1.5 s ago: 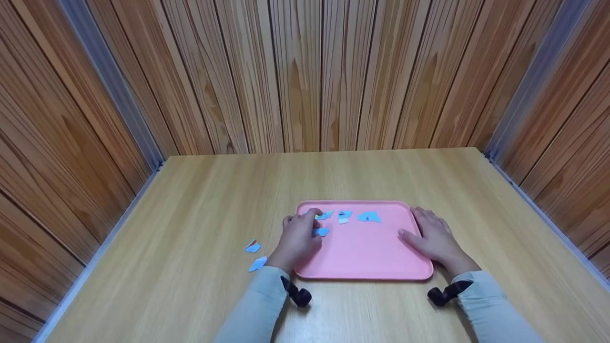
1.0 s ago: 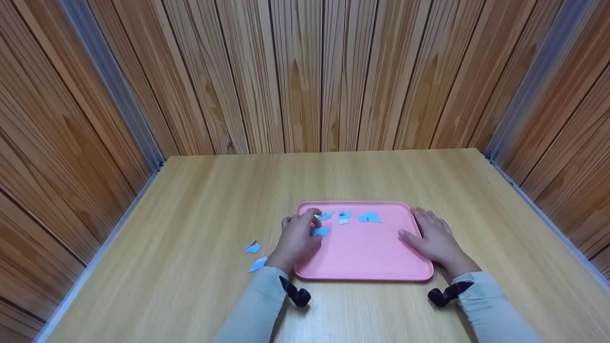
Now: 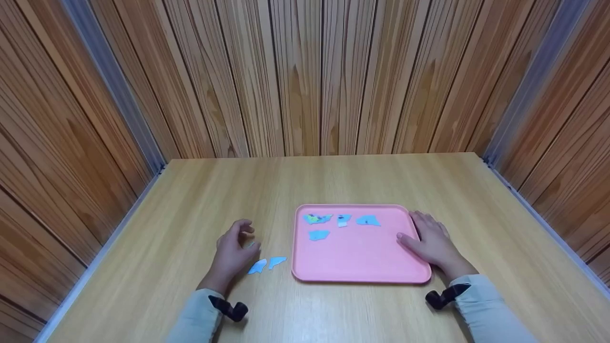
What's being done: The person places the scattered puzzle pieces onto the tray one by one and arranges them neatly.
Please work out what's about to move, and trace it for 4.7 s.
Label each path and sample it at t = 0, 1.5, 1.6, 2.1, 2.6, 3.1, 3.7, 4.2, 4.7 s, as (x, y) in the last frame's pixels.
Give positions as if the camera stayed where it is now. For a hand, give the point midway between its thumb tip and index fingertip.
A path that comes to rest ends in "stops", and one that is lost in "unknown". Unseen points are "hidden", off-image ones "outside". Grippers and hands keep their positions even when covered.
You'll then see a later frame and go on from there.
blue puzzle piece with red mark: hidden (254, 245) (256, 244) (278, 234) (308, 231) (324, 233) (336, 234) (340, 236) (344, 237)
left hand: (261, 233) (264, 235) (265, 235) (288, 224) (318, 223) (334, 225) (345, 227) (351, 229) (354, 229)

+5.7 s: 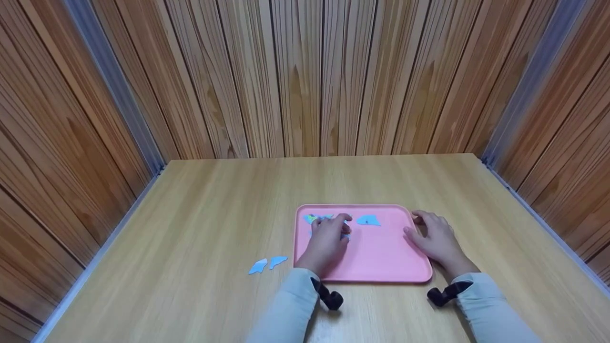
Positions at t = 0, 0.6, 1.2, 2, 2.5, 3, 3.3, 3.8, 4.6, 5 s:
blue puzzle piece with white tip: (257, 267) (257, 267) (258, 266) (259, 264) (255, 260) (255, 260) (256, 254) (277, 240) (323, 232) (349, 232)
left hand: (355, 229) (335, 219) (286, 230) (269, 256) (263, 255) (263, 254) (264, 248) (285, 234) (336, 225) (358, 226)

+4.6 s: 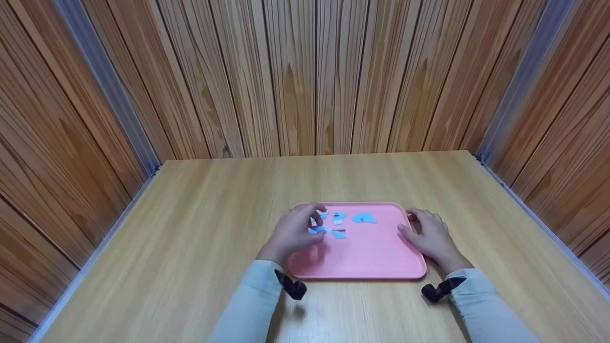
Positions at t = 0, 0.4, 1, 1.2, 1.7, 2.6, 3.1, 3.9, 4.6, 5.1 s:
blue puzzle piece with white tip: (318, 230) (344, 230) (360, 235) stops
narrow blue puzzle piece: (272, 259) (272, 259) (272, 259) (272, 259) (272, 259) (272, 259) (272, 259) (274, 258) (274, 252) (290, 237)
left hand: (330, 223) (353, 224) (370, 231) (369, 230) (369, 226) (320, 213) (283, 235) (279, 254) (280, 246) (295, 231)

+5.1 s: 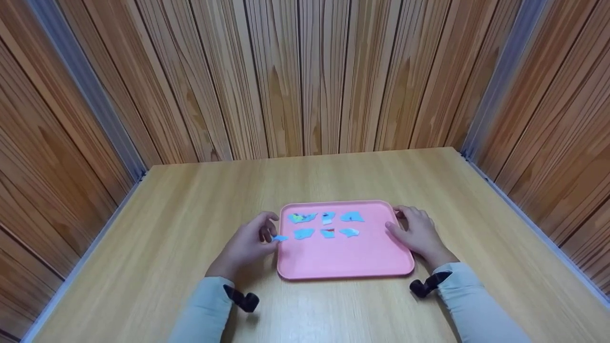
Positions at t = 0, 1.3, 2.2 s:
narrow blue puzzle piece: (279, 238) (335, 218) (370, 232)
left hand: (284, 232) (347, 212) (375, 227)

